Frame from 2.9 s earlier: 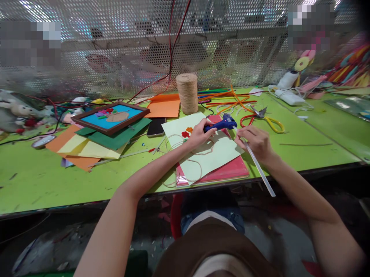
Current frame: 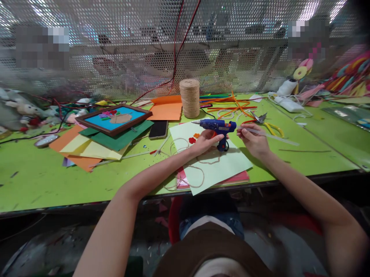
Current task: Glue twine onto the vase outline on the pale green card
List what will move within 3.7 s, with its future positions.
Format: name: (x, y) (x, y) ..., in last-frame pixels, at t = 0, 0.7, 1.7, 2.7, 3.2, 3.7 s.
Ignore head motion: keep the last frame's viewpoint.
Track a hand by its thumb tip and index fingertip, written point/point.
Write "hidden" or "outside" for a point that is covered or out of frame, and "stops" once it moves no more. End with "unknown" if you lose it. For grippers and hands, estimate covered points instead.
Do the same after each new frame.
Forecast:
blue hot glue gun: (219, 127) (220, 127) (249, 84) (218, 142) (219, 142) hidden
long translucent glue stick: (267, 135) (267, 136) (288, 105) (265, 115) (266, 111) hidden
left hand: (225, 135)/(225, 136) (224, 136)/(223, 133) (207, 138)/(208, 129) (185, 147)/(183, 149) stops
right hand: (241, 130)/(238, 127) (239, 130)/(237, 130) (239, 100)/(239, 100) (217, 151)/(221, 145) (217, 152)/(221, 148) unknown

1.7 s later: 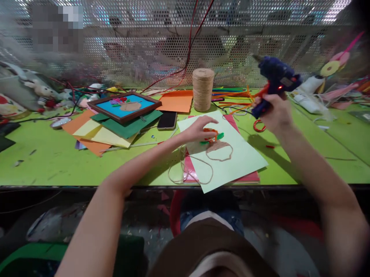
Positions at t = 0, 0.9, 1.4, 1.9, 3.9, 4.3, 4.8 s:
blue hot glue gun: (277, 75) (230, 138) (230, 139) hidden hidden (256, 129) (260, 129)
long translucent glue stick: (321, 104) (287, 113) (289, 109) hidden hidden (291, 161) (285, 157)
loose length of jute twine: (190, 167) (190, 167) (190, 167) (190, 167) (187, 166) (192, 158) (203, 162)
left hand: (218, 134)/(219, 124) (194, 140)/(191, 143) (194, 141)/(192, 143) (193, 141)/(191, 143) (192, 141)/(190, 143) (189, 120)/(187, 122) (208, 131)/(207, 131)
right hand: (259, 95)/(259, 95) (228, 148)/(232, 142) (227, 150)/(231, 145) unknown

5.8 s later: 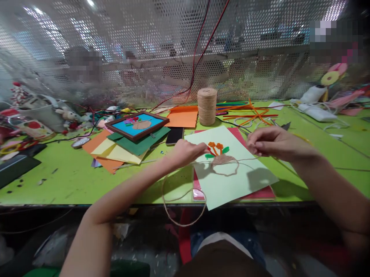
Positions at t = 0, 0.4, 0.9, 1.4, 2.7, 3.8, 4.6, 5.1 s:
loose length of jute twine: (182, 200) (183, 201) (185, 201) (188, 197) (184, 195) (184, 194) (171, 193) (159, 198)
left hand: (206, 151)/(202, 152) (209, 155)/(206, 156) (214, 188)/(204, 166) (211, 174)/(200, 163) (208, 173)/(211, 169) (209, 176)/(213, 158) (209, 170)/(212, 163) (214, 166)/(214, 161)
right hand: (253, 145)/(250, 146) (306, 101)/(305, 115) (266, 115)/(265, 112) (225, 142)/(225, 144) (217, 163)/(218, 165) (226, 157)/(225, 158) (226, 151)/(227, 153) (226, 153)/(227, 154)

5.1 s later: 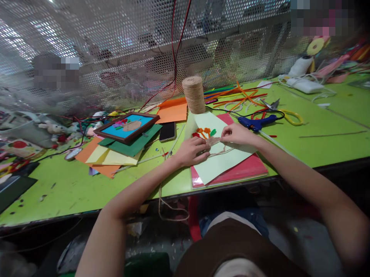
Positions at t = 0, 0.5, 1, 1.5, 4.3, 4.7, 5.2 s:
loose length of jute twine: (161, 192) (160, 192) (160, 193) (160, 194) (163, 200) stops
scissors with red and yellow handles: (277, 111) (277, 111) (277, 111) (277, 111) (309, 68) (317, 65) (285, 100)
left hand: (209, 154)/(209, 149) (211, 151)/(212, 147) (214, 150)/(215, 146) (219, 148)/(219, 144) (223, 142)/(223, 141) (231, 160)/(223, 151) (232, 158)/(224, 156)
right hand: (220, 139)/(221, 140) (219, 139)/(221, 140) (219, 140)/(222, 140) (222, 138)/(223, 139) (314, 76)/(311, 82) (327, 72)/(310, 82) (284, 103)/(277, 120)

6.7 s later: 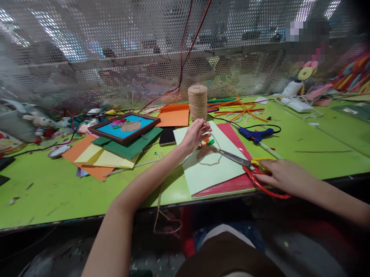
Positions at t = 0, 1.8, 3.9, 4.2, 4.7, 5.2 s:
blue hot glue gun: (254, 135) (254, 135) (233, 138) (226, 141) stops
long translucent glue stick: (276, 155) (276, 155) (279, 103) (270, 106) (272, 107) (276, 108)
scissors with red and yellow handles: (254, 167) (288, 124) (288, 130) stops
left hand: (205, 116)/(204, 125) (189, 139)/(194, 140) (206, 162)/(205, 144) stops
right hand: (253, 171)/(257, 171) (286, 127)/(291, 121) (231, 147)/(230, 145) (227, 149)/(230, 150) (226, 151)/(229, 152) (230, 150)/(233, 151)

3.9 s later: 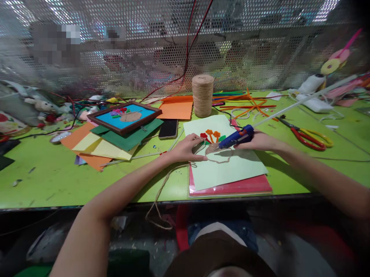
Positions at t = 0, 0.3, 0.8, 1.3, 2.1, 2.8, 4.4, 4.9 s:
blue hot glue gun: (237, 137) (230, 140) (228, 143) (231, 142) (241, 140) (250, 139) (263, 139) (263, 139)
long translucent glue stick: (302, 102) (289, 104) (292, 106) (297, 107) (311, 107) (322, 103) (294, 180) (294, 180)
left hand: (206, 161)/(207, 141) (207, 160)/(206, 141) (207, 160)/(207, 142) (207, 160)/(206, 142) (206, 160)/(206, 142) (207, 160)/(206, 142) (174, 114)/(203, 121) (184, 121)/(208, 132)
right hand: (234, 147)/(233, 144) (230, 149)/(232, 149) (228, 150)/(231, 151) (232, 149)/(236, 151) (241, 149)/(243, 150) (252, 146)/(258, 148) (227, 136)/(223, 134) (187, 153)/(190, 155)

